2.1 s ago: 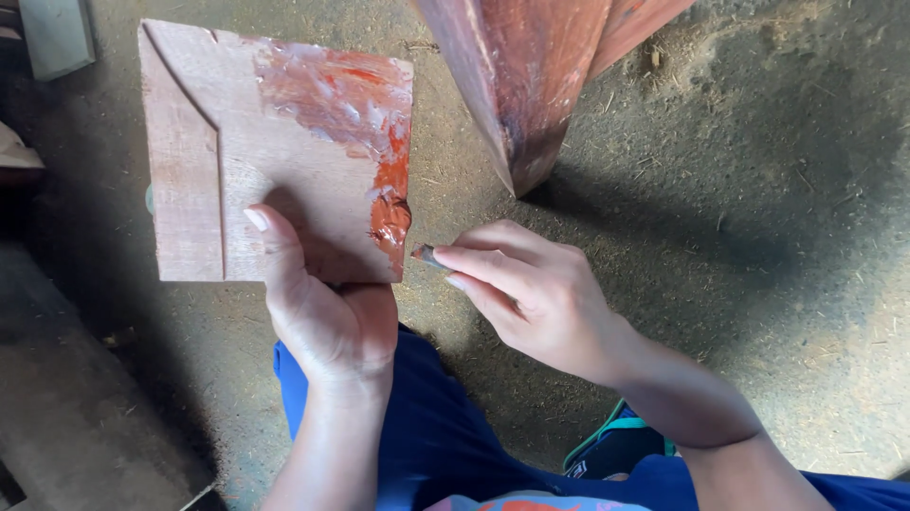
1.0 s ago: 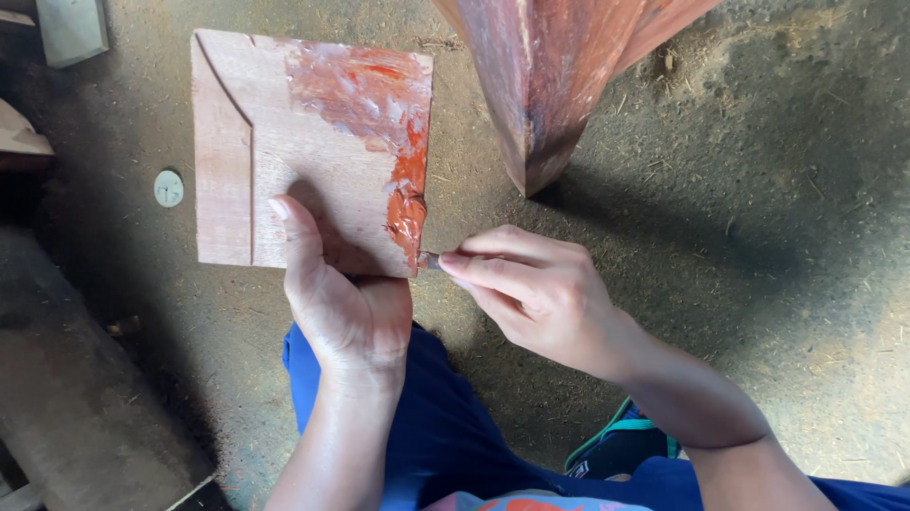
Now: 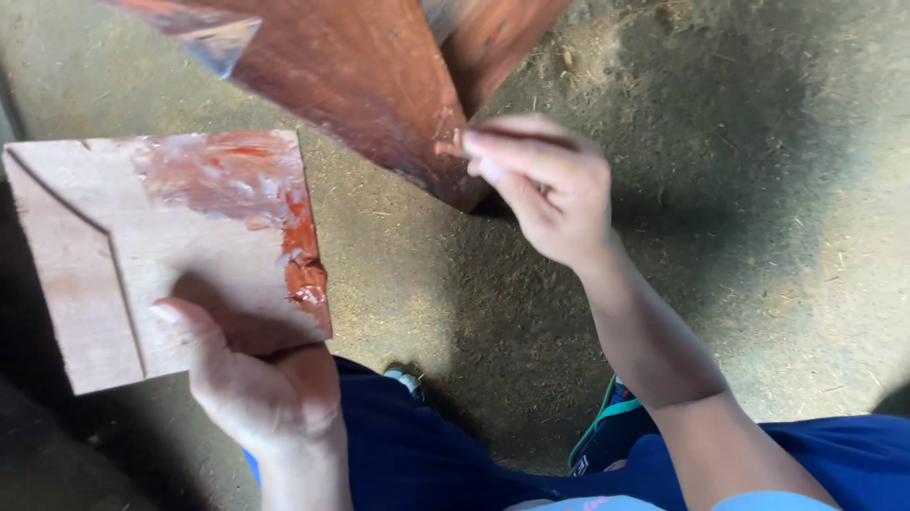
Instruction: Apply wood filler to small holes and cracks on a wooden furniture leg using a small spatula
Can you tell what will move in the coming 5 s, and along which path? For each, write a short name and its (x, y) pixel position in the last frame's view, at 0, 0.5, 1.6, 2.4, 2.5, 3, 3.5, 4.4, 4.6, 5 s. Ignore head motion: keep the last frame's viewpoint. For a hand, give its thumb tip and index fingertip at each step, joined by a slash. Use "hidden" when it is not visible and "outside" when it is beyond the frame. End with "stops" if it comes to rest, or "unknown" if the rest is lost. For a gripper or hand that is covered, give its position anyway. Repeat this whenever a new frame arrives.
square wooden palette board with red filler: (178, 253) (191, 248) (207, 247) (221, 248) (221, 253) (227, 252) (222, 247) stops
small metal spatula with dark handle: (455, 146) (467, 111) (473, 139) (477, 113) (480, 114) (490, 132) (495, 131) (497, 111) (485, 116) (483, 111)
left hand: (170, 316)/(178, 240) (185, 302)/(196, 222) (194, 290)/(208, 251) (206, 288)/(216, 251) (207, 291)/(213, 255) (217, 291)/(221, 242) (210, 290)/(221, 261) (223, 283)/(226, 238) (209, 283)/(218, 242) (211, 283)/(219, 238)
right hand: (485, 157)/(468, 145) (495, 117)/(474, 105) (470, 165)/(478, 134) (506, 109)/(488, 104) (504, 115)/(489, 109) (491, 156)/(500, 120) (493, 158)/(502, 118) (522, 117)/(508, 106) (512, 120)/(498, 111) (510, 111)/(494, 105)

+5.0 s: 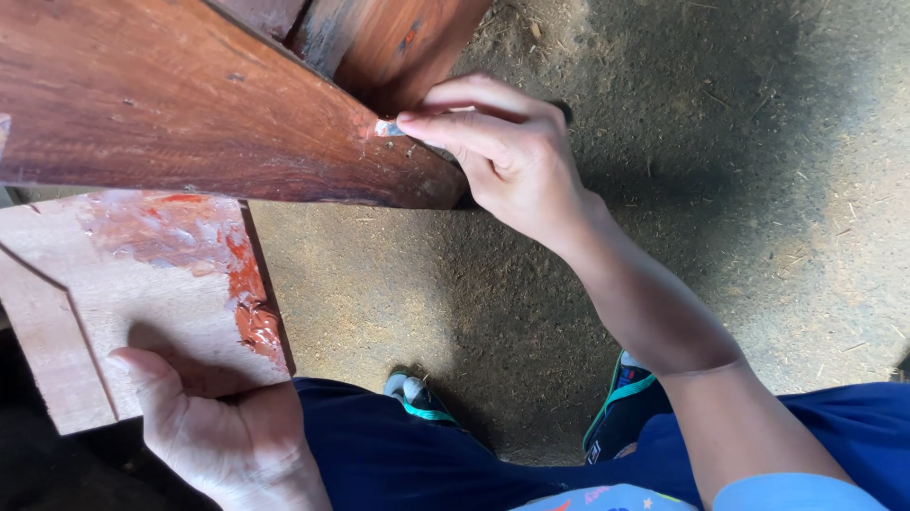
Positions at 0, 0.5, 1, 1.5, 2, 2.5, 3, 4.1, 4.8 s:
square wooden palette board with red filler: (142, 305) (151, 294) (89, 336) (84, 402) (210, 287) (189, 312) (162, 344) (190, 353) (199, 361)
small metal spatula with dark handle: (394, 129) (401, 151) (418, 258) (415, 310) (263, 334) (369, 263) (333, 282) (387, 244) (377, 146)
left hand: (124, 355)/(145, 296) (135, 349)/(149, 292) (24, 375)/(82, 307) (86, 453)/(107, 403) (187, 315)/(217, 292) (190, 253)/(208, 238) (138, 397)/(170, 361) (184, 410)/(198, 363) (192, 413)/(196, 370)
right hand: (427, 123)/(403, 122) (411, 172)/(400, 142) (432, 276)/(400, 246) (429, 327)/(405, 307) (291, 339)/(279, 339) (377, 249)/(363, 266) (354, 276)/(326, 282) (417, 249)/(395, 244) (404, 154)/(381, 142)

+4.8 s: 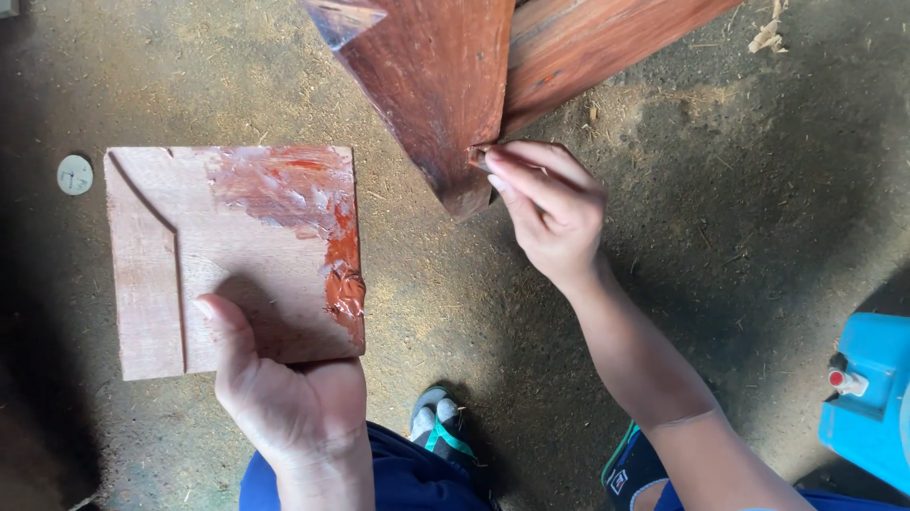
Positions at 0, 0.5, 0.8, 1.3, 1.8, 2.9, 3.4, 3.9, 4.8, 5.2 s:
small metal spatula with dark handle: (482, 156) (480, 172) (463, 188) (485, 154) (461, 186) (386, 313) (421, 296) (488, 187) (473, 164) (471, 164)
left hand: (216, 302)/(223, 264) (214, 303)/(222, 270) (203, 308)/(212, 273) (208, 302)/(218, 268) (207, 302)/(214, 266) (227, 306)/(249, 249) (204, 304)/(222, 259) (219, 284)/(230, 252) stops
right hand: (497, 172)/(491, 156) (476, 197)/(485, 169) (468, 208)/(468, 181) (509, 169)/(495, 156) (462, 205)/(462, 177) (428, 318)/(396, 306) (438, 301)/(422, 297) (502, 196)/(493, 184) (492, 175)/(480, 157) (494, 174)/(478, 164)

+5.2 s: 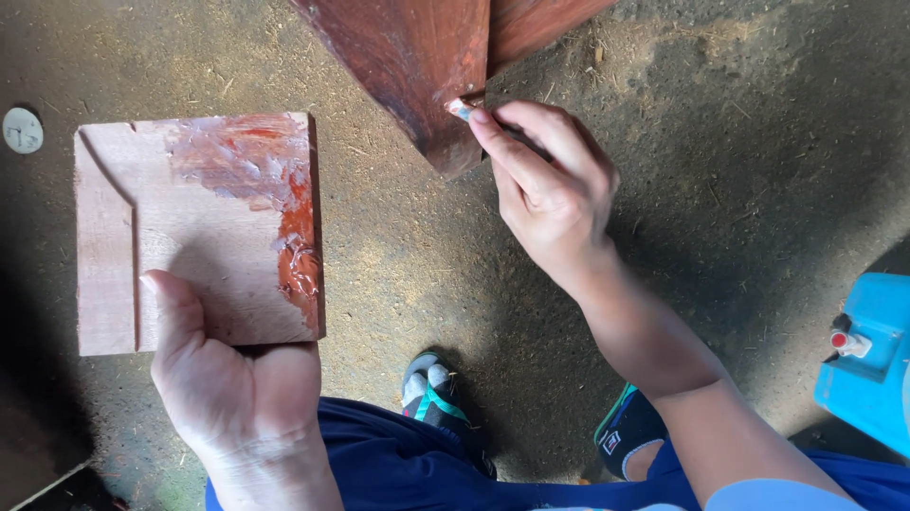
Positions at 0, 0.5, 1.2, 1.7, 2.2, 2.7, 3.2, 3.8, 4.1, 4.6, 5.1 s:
square wooden palette board with red filler: (198, 231) (194, 233) (201, 232) (198, 231) (198, 231) (196, 231) (215, 228) (207, 232) (209, 228) (225, 223) (206, 222)
small metal spatula with dark handle: (466, 112) (446, 150) (465, 117) (457, 136) (464, 131) (469, 133) (409, 243) (374, 322) (389, 322) (371, 310) (382, 297)
left hand: (160, 272)/(176, 230) (153, 271)/(175, 237) (162, 273)/(178, 235) (157, 273)/(175, 239) (162, 273)/(172, 239) (158, 274)/(171, 235) (183, 268)/(208, 222) (174, 289)/(189, 246) (179, 286)/(197, 244) (195, 278)/(214, 238) (171, 282)/(204, 233)
right hand: (495, 125)/(474, 113) (446, 173)/(445, 135) (496, 126)/(476, 116) (460, 159)/(459, 129) (487, 141)/(472, 126) (473, 157)/(474, 124) (420, 253)/(402, 225) (402, 325)/(377, 316) (402, 327)/(376, 322) (388, 321)/(377, 306) (408, 301)/(389, 288)

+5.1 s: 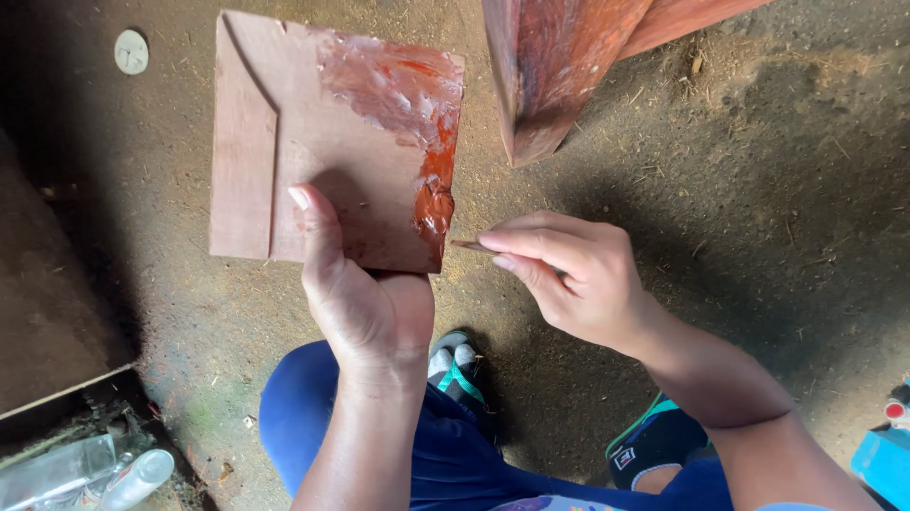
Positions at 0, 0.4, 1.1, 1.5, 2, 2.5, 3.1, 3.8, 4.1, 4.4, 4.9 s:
square wooden palette board with red filler: (334, 145) (334, 144) (353, 153) (351, 154) (353, 156) (351, 152) (351, 153) (345, 154) (350, 151) (352, 157) (347, 160)
small metal spatula with dark handle: (478, 247) (464, 250) (623, 80) (614, 78) (605, 77) (626, 86) (624, 80) (622, 92) (603, 94) (565, 144) (624, 93)
left hand: (301, 192)/(325, 156) (313, 195)/(336, 158) (328, 191)/(339, 152) (324, 190)/(336, 153) (328, 191)/(338, 153) (325, 188)/(338, 150) (329, 192)/(340, 158) (321, 190)/(335, 156) (326, 188)/(339, 154) (327, 198)/(340, 163) (321, 202)/(335, 161)
right hand: (502, 256)/(486, 240) (507, 258)/(477, 244) (649, 90)/(640, 71) (640, 94)/(629, 77) (628, 87)/(618, 74) (621, 117)/(639, 81) (638, 103)/(636, 82) (616, 115)/(630, 87) (591, 123)/(608, 95) (570, 173)/(574, 136) (678, 104)/(634, 95)

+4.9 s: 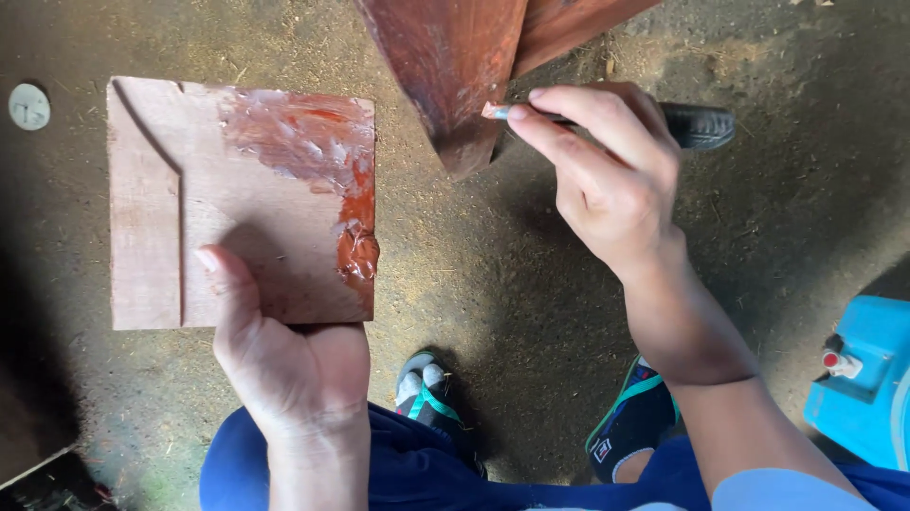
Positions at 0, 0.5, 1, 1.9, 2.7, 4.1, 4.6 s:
small metal spatula with dark handle: (503, 112) (508, 88) (502, 114) (386, 278) (389, 270) (504, 96) (511, 115)
right hand: (553, 118)/(513, 113) (548, 93)/(513, 95) (501, 140)/(507, 101) (415, 303)/(390, 278) (426, 277)/(400, 263) (524, 102)/(512, 96) (507, 140)/(521, 105)

